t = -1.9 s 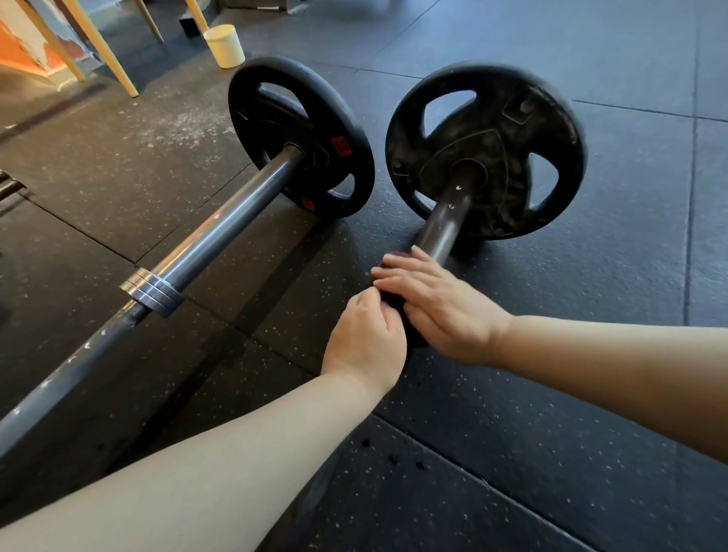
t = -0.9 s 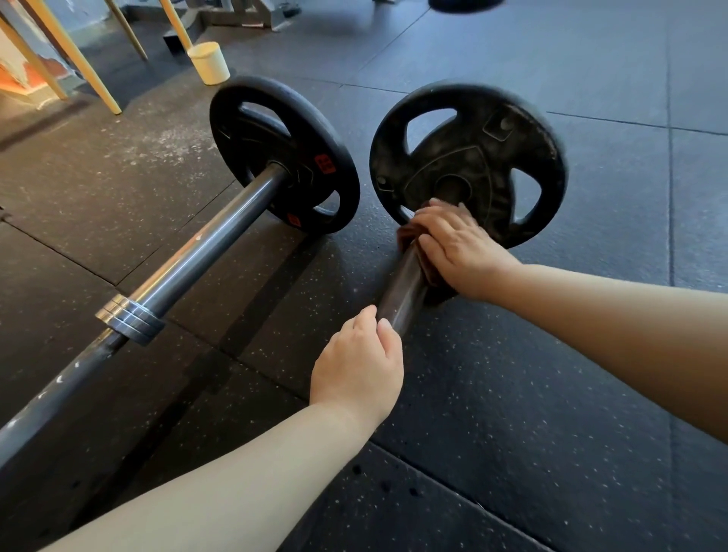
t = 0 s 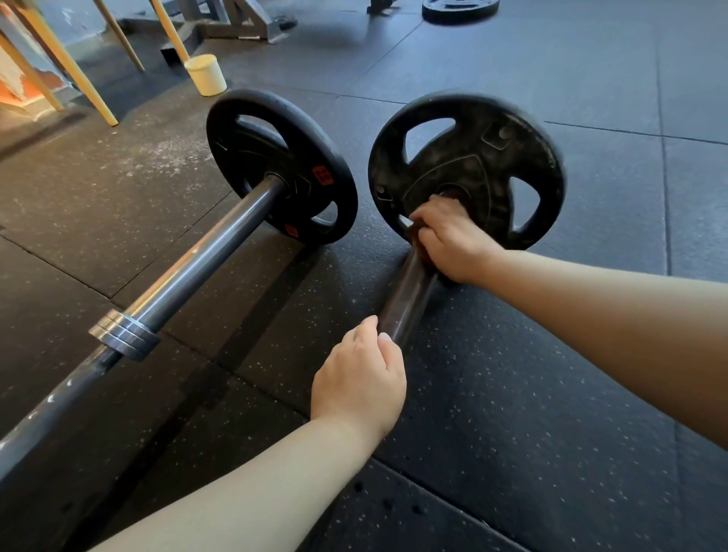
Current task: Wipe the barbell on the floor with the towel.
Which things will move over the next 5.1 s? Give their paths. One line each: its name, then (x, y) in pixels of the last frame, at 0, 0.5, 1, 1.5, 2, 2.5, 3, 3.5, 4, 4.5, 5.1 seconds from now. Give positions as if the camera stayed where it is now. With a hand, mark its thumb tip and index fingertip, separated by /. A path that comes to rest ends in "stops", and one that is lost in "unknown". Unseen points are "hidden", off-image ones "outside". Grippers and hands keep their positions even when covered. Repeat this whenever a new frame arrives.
dark reddish-brown towel: (432, 233) (425, 246) (420, 260) (418, 264) (413, 279) (405, 302) (401, 309) (408, 302) (408, 295) (424, 255) (417, 265)
left hand: (383, 327)/(374, 305) (383, 328)/(373, 306) (382, 327)/(374, 307) (379, 323)/(374, 305) (377, 321)/(375, 315) (412, 402)/(334, 332) (392, 359)/(353, 331) (362, 349)/(353, 326) (377, 321)/(373, 339) (390, 323)/(376, 324) (400, 302)/(384, 312)
right hand: (421, 231)/(413, 225) (405, 254)/(393, 252) (402, 270)/(389, 263) (402, 278)/(387, 270) (382, 315)/(367, 305) (377, 345)/(352, 318) (383, 332)/(368, 315) (377, 336)/(360, 318) (396, 305)/(381, 295) (411, 259)/(400, 248) (417, 272)/(399, 260)

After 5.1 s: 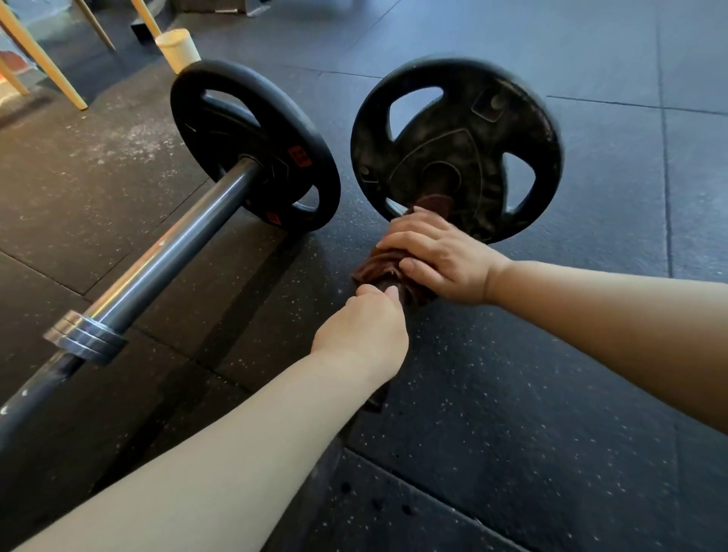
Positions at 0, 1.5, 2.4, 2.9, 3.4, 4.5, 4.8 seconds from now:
dark reddish-brown towel: (403, 253) (396, 290) (384, 293) (404, 265) (407, 261) (426, 233) (416, 230)
left hand: (385, 293)/(369, 304) (364, 368)/(340, 315) (346, 408)/(304, 354) (340, 404)/(303, 363) (346, 403)/(303, 349) (348, 401)/(317, 338) (346, 402)/(316, 341)
right hand: (402, 260)/(384, 247) (368, 327)/(352, 304) (375, 311)/(363, 284) (381, 270)/(376, 259) (381, 280)/(374, 264) (401, 219)/(398, 210) (394, 236)/(388, 223)

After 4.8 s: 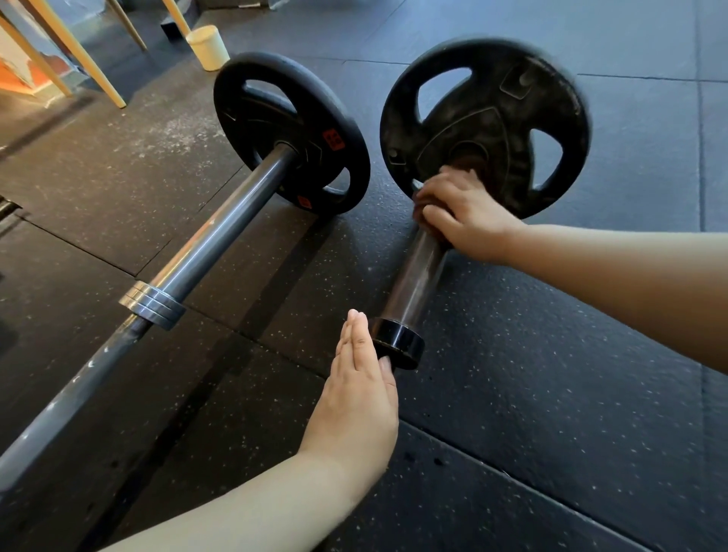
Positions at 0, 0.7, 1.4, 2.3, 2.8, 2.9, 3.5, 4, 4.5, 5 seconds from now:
dark reddish-brown towel: (446, 205) (427, 243) (393, 320) (356, 394) (343, 435) (341, 440) outside (303, 513) (235, 536) (70, 378)
left hand: (387, 355)/(358, 303) (389, 359)/(353, 308) (373, 409)/(346, 360) (308, 545)/(287, 476) outside/(271, 531) outside/(266, 545) outside outside/(196, 513) (32, 460)/(32, 412) (8, 424)/(11, 414)
right hand: (425, 211)/(418, 200) (400, 253)/(404, 253) (363, 365)/(354, 350) (324, 445)/(329, 419) (304, 440)/(335, 423) (286, 478)/(313, 464) outside (271, 489)/(309, 468) (183, 514)/(234, 489) (47, 407)/(53, 379)

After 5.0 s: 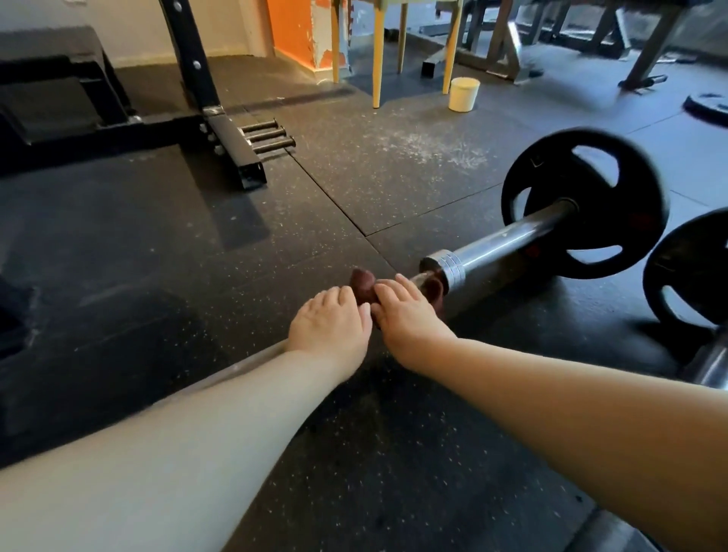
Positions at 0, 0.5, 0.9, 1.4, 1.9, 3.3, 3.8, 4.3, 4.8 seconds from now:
dark reddish-brown towel: (392, 294) (363, 306) (366, 307) (387, 303) (386, 300) (385, 300) (373, 301) (385, 297) (395, 302)
left hand: (365, 303)/(345, 295) (353, 319)/(341, 321) (354, 313)/(344, 318) (348, 329)/(336, 302) (368, 299)/(362, 301) (358, 298)/(350, 315) (359, 298)/(352, 317) (359, 300)/(349, 316) (359, 298)/(346, 314)
right hand: (376, 304)/(373, 286) (358, 297)/(357, 298) (359, 303)/(361, 299) (378, 294)/(380, 292) (381, 286)/(387, 288) (374, 298)/(363, 282) (374, 295)/(372, 289) (395, 304)/(373, 269) (394, 300)/(377, 263)

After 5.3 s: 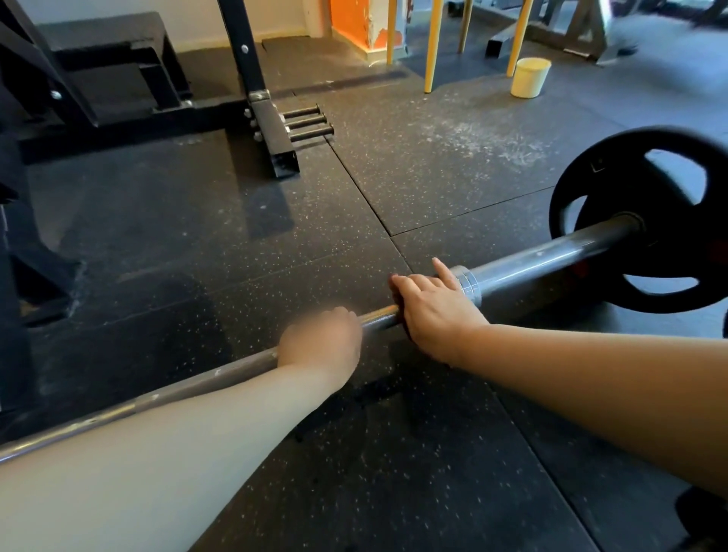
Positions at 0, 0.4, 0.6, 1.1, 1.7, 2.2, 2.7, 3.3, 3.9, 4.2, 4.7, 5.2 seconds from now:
dark reddish-brown towel: (409, 305) (414, 311) (412, 322) (431, 315) (430, 308) (460, 308) (492, 290) (517, 262) (513, 281) (529, 264) (534, 273) (517, 275)
left hand: (353, 313)/(343, 325) (365, 308)/(355, 321) (368, 308)/(357, 322) (372, 306)/(361, 321) (387, 298)/(378, 314) (411, 296)/(401, 311) (435, 269)/(427, 267) (471, 277)/(449, 257) (473, 272)/(452, 269) (481, 275)/(463, 261) (480, 277)/(457, 269) (478, 276)/(465, 275)
right hand: (404, 307)/(392, 271) (406, 312)/(391, 275) (413, 342)/(381, 288) (421, 316)/(398, 281) (423, 317)/(396, 259) (440, 295)/(418, 292) (474, 271)/(457, 258) (514, 245)/(502, 242) (484, 266)/(475, 261) (526, 248)/(516, 246) (507, 262)/(501, 255) (504, 268)/(494, 257)

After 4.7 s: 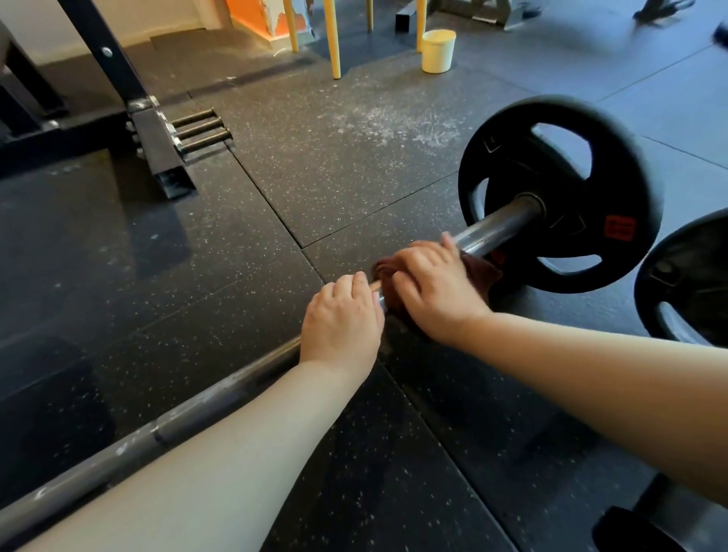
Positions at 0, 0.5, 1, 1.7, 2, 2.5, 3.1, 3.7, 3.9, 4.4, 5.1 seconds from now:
dark reddish-brown towel: (432, 280) (414, 286) (425, 282) (456, 263) (480, 233) (474, 245) (471, 247) (484, 241) (444, 266) (442, 268) (491, 240)
left hand: (371, 298)/(351, 288) (370, 295)/(361, 293) (382, 287)/(364, 277) (401, 273)/(383, 262) (396, 266)/(375, 282) stops
right hand: (399, 273)/(398, 264) (396, 283)/(391, 267) (421, 270)/(411, 255) (436, 252)/(427, 234) (486, 223)/(482, 209) (471, 230)/(466, 208) (478, 229)/(469, 215) (482, 216)/(475, 219) (442, 249)/(437, 244) (440, 265)/(433, 243) (481, 208)/(488, 223)

